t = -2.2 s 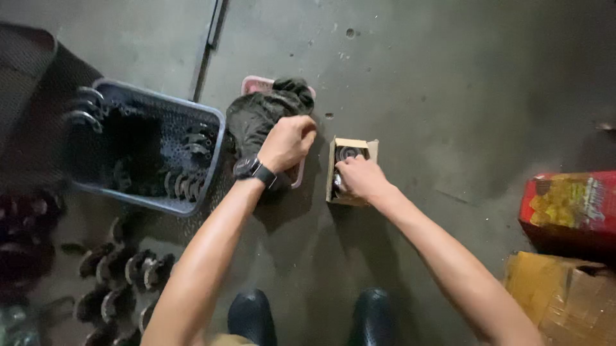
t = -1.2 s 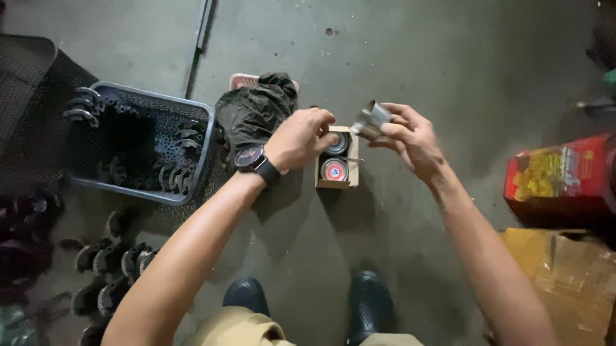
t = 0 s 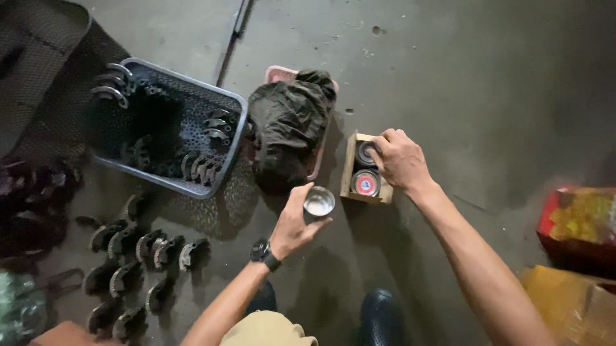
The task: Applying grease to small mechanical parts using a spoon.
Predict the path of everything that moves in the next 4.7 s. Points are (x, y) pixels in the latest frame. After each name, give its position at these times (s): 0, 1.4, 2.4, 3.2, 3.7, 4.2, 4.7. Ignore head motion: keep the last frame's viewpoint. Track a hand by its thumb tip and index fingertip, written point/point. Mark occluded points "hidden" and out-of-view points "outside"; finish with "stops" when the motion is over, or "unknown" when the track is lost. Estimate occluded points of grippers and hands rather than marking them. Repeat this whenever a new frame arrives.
small metal cup: (319, 203) (230, 175) (284, 134) (299, 144) (295, 149) (280, 138) (253, 133)
dark cloth rag: (290, 123) (279, 131) (299, 121) (289, 122) (286, 120) (292, 132) (283, 121)
left hand: (326, 220)/(313, 184) (204, 175)/(226, 158) (275, 138)/(286, 124) (300, 172)/(298, 139) (285, 149)/(292, 133) (273, 144)/(285, 133) (270, 139)/(288, 152)
right hand: (369, 153)/(373, 143) (310, 99)/(316, 84) (299, 154)/(287, 148) (311, 165)/(304, 157) (303, 166)/(298, 166) (306, 157)/(297, 150) (294, 152)/(277, 134)

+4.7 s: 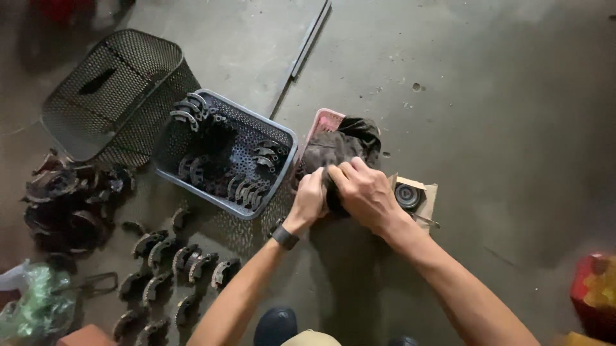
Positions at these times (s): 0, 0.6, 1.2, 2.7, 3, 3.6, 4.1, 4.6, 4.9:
small metal cup: (308, 162) (279, 153) (356, 222) (352, 229) stops
dark cloth rag: (339, 154) (351, 145) (350, 150) (351, 138) (344, 151) (345, 152) (342, 153) (344, 153) (324, 150)
metal spoon: (426, 221) hidden hidden (502, 207) (492, 178) (347, 166) (353, 159) (349, 169) (362, 175)
left hand: (319, 168)/(333, 182) (248, 152)/(269, 143) (362, 234)/(346, 200) (341, 151)/(340, 147) (296, 149)/(314, 143) (333, 150)/(340, 144) (322, 151)/(331, 145) (327, 155)/(334, 151) (293, 143)/(299, 136)
right hand: (345, 184)/(333, 166) (366, 141)/(359, 125) (427, 193)/(434, 189) (549, 214)/(540, 208) (470, 200)/(461, 185) (350, 167)/(351, 163) (356, 167)/(349, 171) (355, 171)/(353, 171) (367, 174)/(366, 177)

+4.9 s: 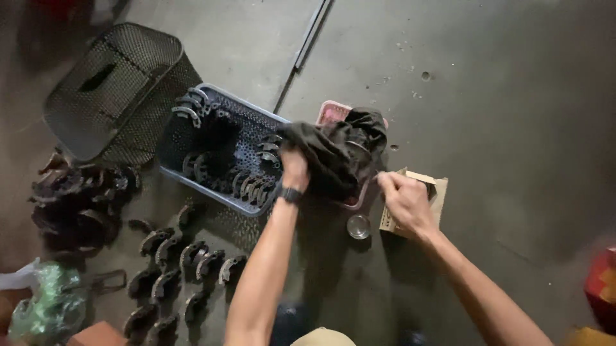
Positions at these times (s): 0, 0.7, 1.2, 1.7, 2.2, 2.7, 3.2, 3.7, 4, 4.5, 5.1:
dark cloth rag: (335, 151) (362, 150) (370, 155) stops
metal spoon: (375, 178) (423, 166) (480, 202) (453, 200) (476, 167) (434, 183) (438, 168) (452, 238) (463, 234) (499, 209) (532, 191)
blue-labelled tin can: (423, 195) (423, 195) (423, 195) (418, 189) (418, 166) (412, 214) (417, 221) (399, 246) (406, 241) (411, 222) (411, 224)
pink-labelled tin can: (419, 225) (419, 225) (419, 225) (419, 225) (419, 225) (436, 186) (449, 172) (452, 247) (445, 233) stops
tin lid with blue sticker: (423, 194) (423, 194) (423, 194) (418, 180) (412, 164) (410, 214) (417, 221) (394, 245) (404, 240) (411, 221) (411, 223)
tin lid with red sticker: (419, 224) (419, 224) (419, 224) (419, 224) (419, 224) (436, 185) (451, 172) (458, 246) (450, 233) stops
small open cardboard box: (418, 202) (418, 202) (418, 202) (411, 202) (441, 176) (451, 177) stops
left hand: (303, 143)/(309, 137) (338, 146)/(346, 140) (402, 201)/(410, 193) (409, 197)/(410, 179) (417, 181)/(412, 138) (404, 230)/(419, 184) (413, 239)/(417, 188) (397, 265)/(393, 216) (406, 259)/(406, 215) (400, 234)/(408, 205) (406, 244)/(407, 206)
right hand: (380, 177)/(379, 179) (435, 176)/(430, 177) (456, 204)/(462, 205) (435, 202)/(436, 202) (463, 172)/(471, 173) (423, 188)/(442, 177) (434, 191)/(459, 173) (443, 254)/(469, 224) (455, 253)/(475, 229) (506, 222)/(507, 212) (552, 202)/(559, 192)

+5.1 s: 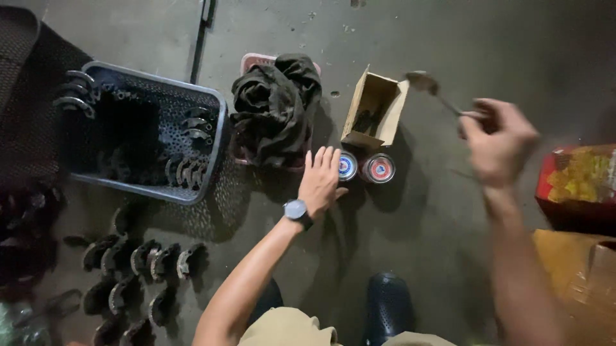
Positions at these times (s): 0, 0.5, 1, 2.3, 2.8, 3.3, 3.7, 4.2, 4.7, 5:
metal spoon: (449, 106) (450, 163) (411, 164) (322, 210) (327, 225) (416, 222) (420, 188) (409, 173) (395, 190) (392, 200)
blue-labelled tin can: (345, 166) (326, 191) (321, 194) (259, 213) (261, 185) (249, 188) stops
pink-labelled tin can: (378, 169) (378, 169) (378, 169) (378, 169) (378, 169) (378, 175) (319, 181) (316, 188) (324, 195) (327, 208)
tin lid with blue sticker: (345, 165) (317, 169) (319, 172) (311, 214) (270, 205) stops
tin lid with red sticker: (381, 168) (381, 168) (381, 168) (381, 168) (381, 168) (380, 176) (314, 163) (316, 175) (325, 182) (333, 197)
left hand: (344, 188)/(336, 149) (326, 200)/(321, 150) (328, 204)/(328, 163) (265, 243)/(268, 209) (273, 195)/(260, 165) (373, 191)/(374, 156) (338, 199)/(319, 157) (331, 206)/(317, 161) (333, 213)/(331, 173) (333, 229)/(338, 190)
right hand: (468, 114)/(474, 101) (457, 145)/(445, 131) (365, 184)/(354, 170) (331, 204)/(329, 201) (325, 233)/(328, 232) (411, 225)/(418, 224) (389, 182)/(383, 168) (364, 186)/(344, 172) (373, 188)/(358, 173) (367, 212)/(352, 195)

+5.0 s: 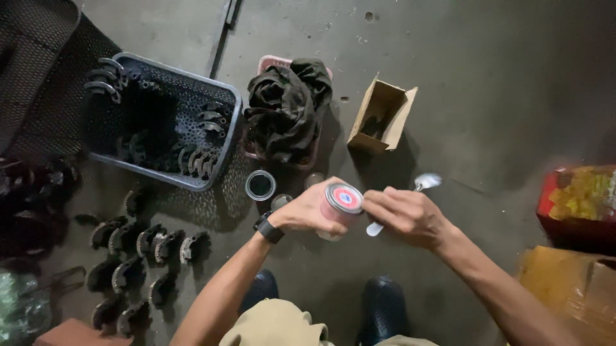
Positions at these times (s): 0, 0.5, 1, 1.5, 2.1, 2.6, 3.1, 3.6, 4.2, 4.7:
metal spoon: (402, 204) (426, 192) (397, 205) (448, 188) (473, 196) (416, 204) (361, 239) (337, 228) (346, 227) (351, 215)
pink-labelled tin can: (339, 209) (352, 197) (355, 165) (355, 165) (346, 201) (313, 195) (311, 193) (321, 203) (322, 203) (326, 195)
tin lid with red sticker: (346, 198) (392, 197) (364, 196) stops
left hand: (343, 229)/(350, 192) (354, 222)/(357, 181) (342, 178)/(341, 151) (342, 200)/(335, 173) (360, 226)/(344, 169) (330, 212)/(306, 167) (328, 204)/(308, 166) (332, 207)/(317, 171) (329, 202)/(319, 173) (330, 213)/(314, 168)
right hand: (377, 214)/(364, 197) (412, 197)/(410, 193) (382, 207)/(382, 206) (450, 181)/(438, 184) (491, 216)/(476, 198) (445, 238)/(436, 212) (387, 272)/(375, 252) (354, 251)/(343, 235) (360, 250)/(352, 232) (359, 231)/(351, 216)

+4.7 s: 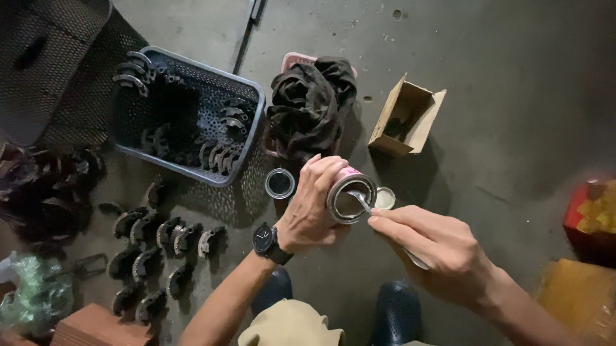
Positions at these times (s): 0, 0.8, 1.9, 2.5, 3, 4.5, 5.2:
metal spoon: (377, 219) (389, 198) (398, 190) (410, 188) (422, 186) (345, 191) (349, 209)
pink-labelled tin can: (350, 196) (347, 192) (338, 176) (341, 178) (344, 174) (286, 189) (334, 171)
left hand: (352, 215)/(341, 169) (353, 200)/(342, 167) (348, 188)/(328, 155) (351, 194)/(332, 155) (352, 189)/(334, 154) (302, 202)/(275, 172) (347, 185)/(324, 150)
right hand: (385, 235)/(377, 220) (382, 205)/(373, 198) (423, 190)/(410, 188) (450, 187)/(435, 186) (476, 182)/(459, 183) (358, 189)/(355, 185) (380, 206)/(385, 170)

